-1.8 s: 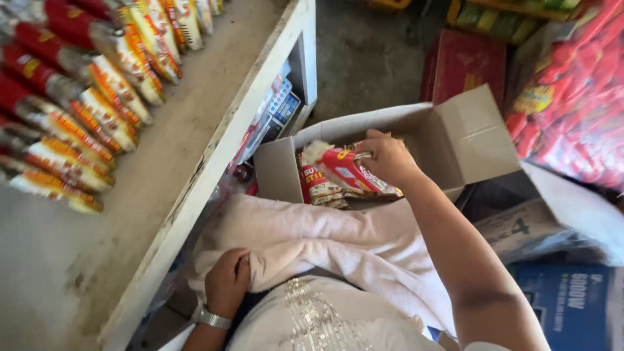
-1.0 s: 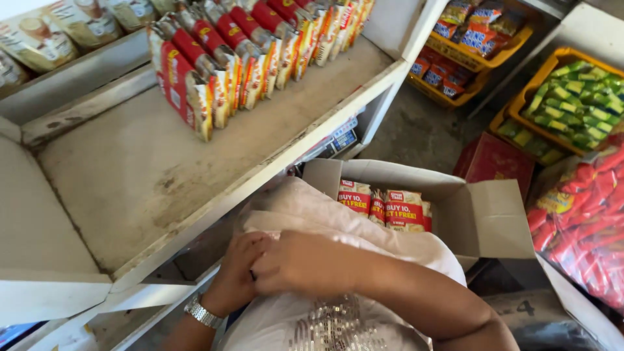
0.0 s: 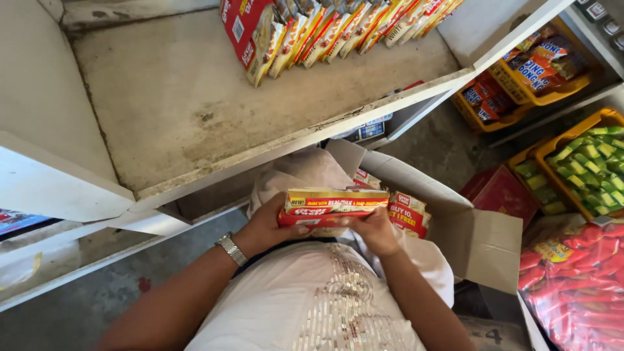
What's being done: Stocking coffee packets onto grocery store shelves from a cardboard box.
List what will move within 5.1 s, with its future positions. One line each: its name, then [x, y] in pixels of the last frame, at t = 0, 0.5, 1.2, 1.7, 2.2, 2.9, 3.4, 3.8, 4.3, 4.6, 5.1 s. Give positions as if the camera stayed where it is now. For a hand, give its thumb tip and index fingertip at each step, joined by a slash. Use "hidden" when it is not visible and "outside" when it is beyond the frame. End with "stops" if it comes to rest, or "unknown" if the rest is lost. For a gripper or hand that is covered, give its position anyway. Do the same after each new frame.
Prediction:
red-banded Great Taste coffee packet bundle: [333, 207] [333, 206] [319, 190] [322, 189] [289, 129] [236, 51] [238, 55] [254, 30] stops
red-banded Great Taste coffee packet bundle: [408, 214] [408, 214] [408, 214] [408, 214] [408, 214] [408, 214] [408, 214] [408, 214] [408, 214] [408, 214] [425, 212]
left hand: [309, 236]/[300, 209] [309, 232]/[297, 206] [301, 234]/[299, 189] [298, 229]/[297, 188] [270, 225]/[278, 183] [269, 246]/[276, 230] [272, 246]/[280, 231] [279, 229]/[287, 220] [303, 227]/[307, 221] [295, 222]/[297, 218] [282, 224]/[285, 220]
right hand: [341, 224]/[345, 207] [331, 235]/[335, 209] [317, 248]/[337, 203] [344, 238]/[347, 208] [338, 180]/[347, 153] [248, 31]/[265, 21] [250, 43]/[267, 46] [328, 150]/[332, 127] [422, 181]/[427, 178] [420, 210]/[419, 206] [419, 232]/[412, 235]

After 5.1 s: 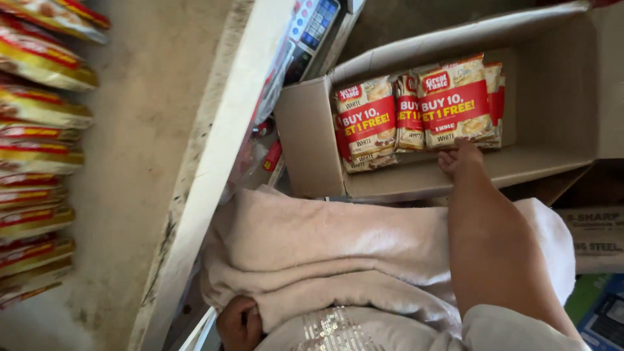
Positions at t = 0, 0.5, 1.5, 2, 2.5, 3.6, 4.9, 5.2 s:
red-banded Great Taste coffee packet bundle: [455, 102] [459, 113] [440, 147] [326, 306] outside outside [267, 336] [267, 325]
left hand: [254, 312]/[255, 305] [252, 320]/[253, 318] [249, 317]/[248, 306] outside/[250, 326] outside outside outside outside
right hand: [457, 139]/[451, 145] [450, 139]/[440, 145] [458, 168]/[454, 160] outside outside outside [314, 322]/[310, 298] [314, 313]/[308, 296]

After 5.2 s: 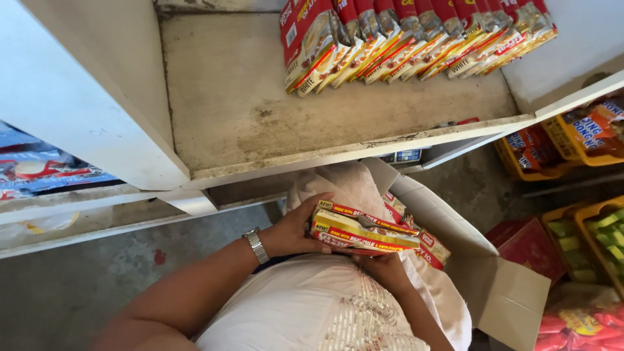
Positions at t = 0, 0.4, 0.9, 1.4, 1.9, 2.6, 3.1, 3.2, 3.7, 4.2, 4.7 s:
red-banded Great Taste coffee packet bundle: [365, 230] [340, 210] [342, 170] [295, 29] [296, 56] [305, 46] stops
left hand: [324, 254]/[331, 197] [311, 220]/[313, 191] [299, 209]/[305, 184] [304, 249]/[314, 235] [302, 247]/[311, 236] [305, 240]/[316, 229] [348, 226]/[360, 221] [357, 223]/[370, 218] [352, 255]/[361, 251] [351, 238]/[355, 236] [359, 245]/[366, 242]
right hand: [358, 260]/[359, 249] [369, 256]/[372, 230] [395, 204]/[390, 196] [324, 45]/[325, 46] [308, 52]/[321, 25] [352, 167]/[354, 147] [314, 248]/[326, 241] [318, 251]/[323, 234] [402, 289]/[403, 265] [350, 255]/[347, 248] [355, 261]/[344, 258]

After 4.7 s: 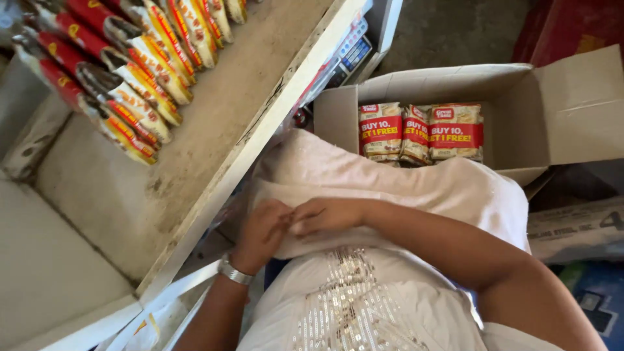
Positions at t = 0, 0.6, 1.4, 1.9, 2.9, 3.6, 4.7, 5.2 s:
red-banded Great Taste coffee packet bundle: [455, 133] [455, 133] [466, 105] [463, 100] [414, 110] [281, 202] [286, 187] [289, 187]
left hand: [288, 221]/[293, 212] [308, 199]/[311, 192] [302, 201]/[301, 199] [299, 210]/[301, 206] [302, 207]/[304, 189] [262, 248]/[251, 213] [265, 226]/[244, 195] [267, 228]/[247, 198]
right hand: [302, 232]/[295, 235] [471, 101]/[472, 103] [478, 117]/[503, 111] [471, 116]/[485, 118] [445, 165]/[439, 142] [305, 227]/[298, 197] [321, 197]/[316, 175] [322, 194]/[317, 173]

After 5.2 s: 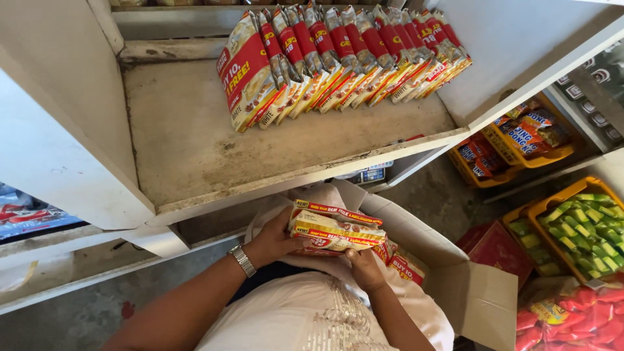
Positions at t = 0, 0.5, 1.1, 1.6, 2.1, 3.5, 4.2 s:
red-banded Great Taste coffee packet bundle: [336, 228] [337, 228] [337, 228] [326, 225] [262, 152] [229, 98] [264, 84]
left hand: [304, 246]/[305, 212] [305, 246]/[305, 215] [305, 250]/[306, 218] [295, 237]/[293, 212] [237, 178]/[232, 154] [253, 210]/[254, 200] [278, 224]/[284, 215]
right hand: [350, 251]/[343, 233] [351, 250]/[342, 235] [352, 250]/[342, 234] [359, 243]/[347, 229] [317, 184]/[320, 169] [243, 100]/[253, 75] [449, 218]/[453, 215]

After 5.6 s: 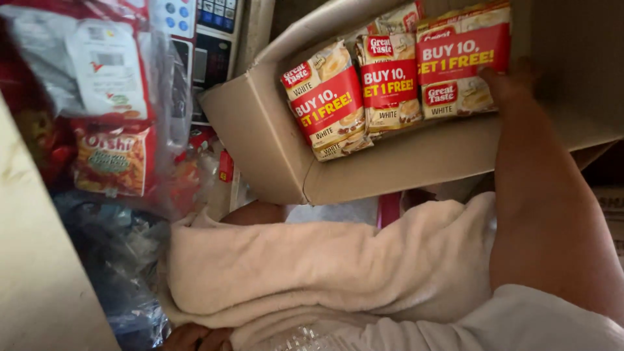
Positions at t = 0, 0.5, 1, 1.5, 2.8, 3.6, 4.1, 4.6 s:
red-banded Great Taste coffee packet bundle: [463, 61] [468, 54] [452, 89] [470, 131] [5, 255] outside outside outside
red-banded Great Taste coffee packet bundle: hidden hidden hidden [471, 202] [107, 326] outside outside outside
right hand: [482, 72]/[518, 61] [471, 75]/[492, 67] [452, 114]/[455, 104] [505, 165]/[495, 159] outside/[21, 273] outside outside outside

